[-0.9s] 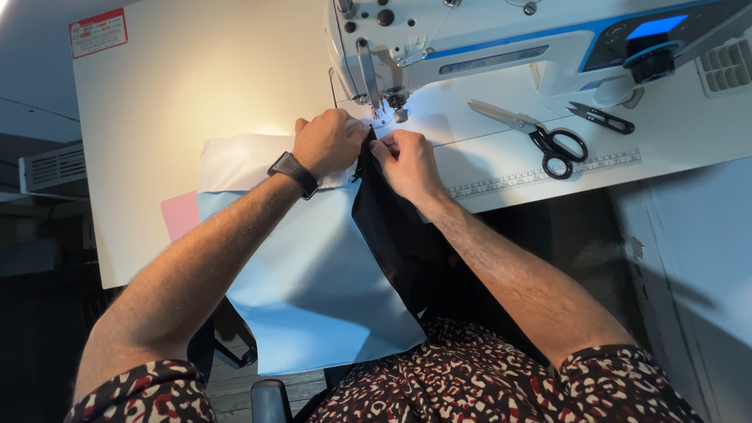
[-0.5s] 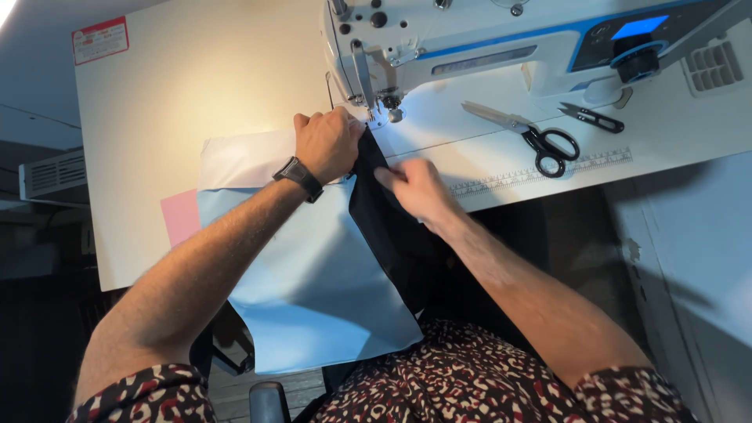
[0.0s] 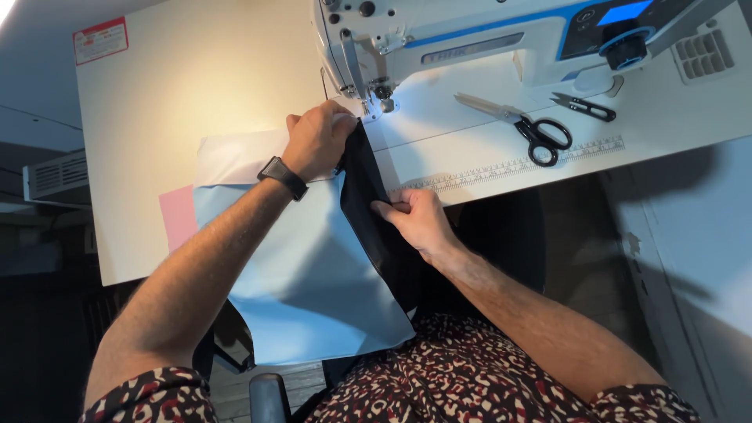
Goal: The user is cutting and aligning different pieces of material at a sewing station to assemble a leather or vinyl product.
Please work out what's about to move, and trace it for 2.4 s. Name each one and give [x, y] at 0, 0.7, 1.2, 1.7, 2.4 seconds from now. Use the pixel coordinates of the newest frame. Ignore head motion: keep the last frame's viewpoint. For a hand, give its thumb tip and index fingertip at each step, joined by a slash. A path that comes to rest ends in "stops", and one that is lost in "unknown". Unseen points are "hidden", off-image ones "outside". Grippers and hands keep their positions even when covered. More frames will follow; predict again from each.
light blue, white and black vinyl panel assembly: [313, 244] [309, 248] [309, 248] [308, 247] [300, 266]
left hand: [348, 121]/[346, 121] [355, 140]/[338, 120] [348, 135]/[325, 126] [353, 137]/[331, 130] [341, 152]/[331, 131]
right hand: [377, 205]/[379, 208] [373, 221]/[376, 226] [373, 190]/[373, 193] [370, 199]/[375, 200] [366, 215]/[371, 216]

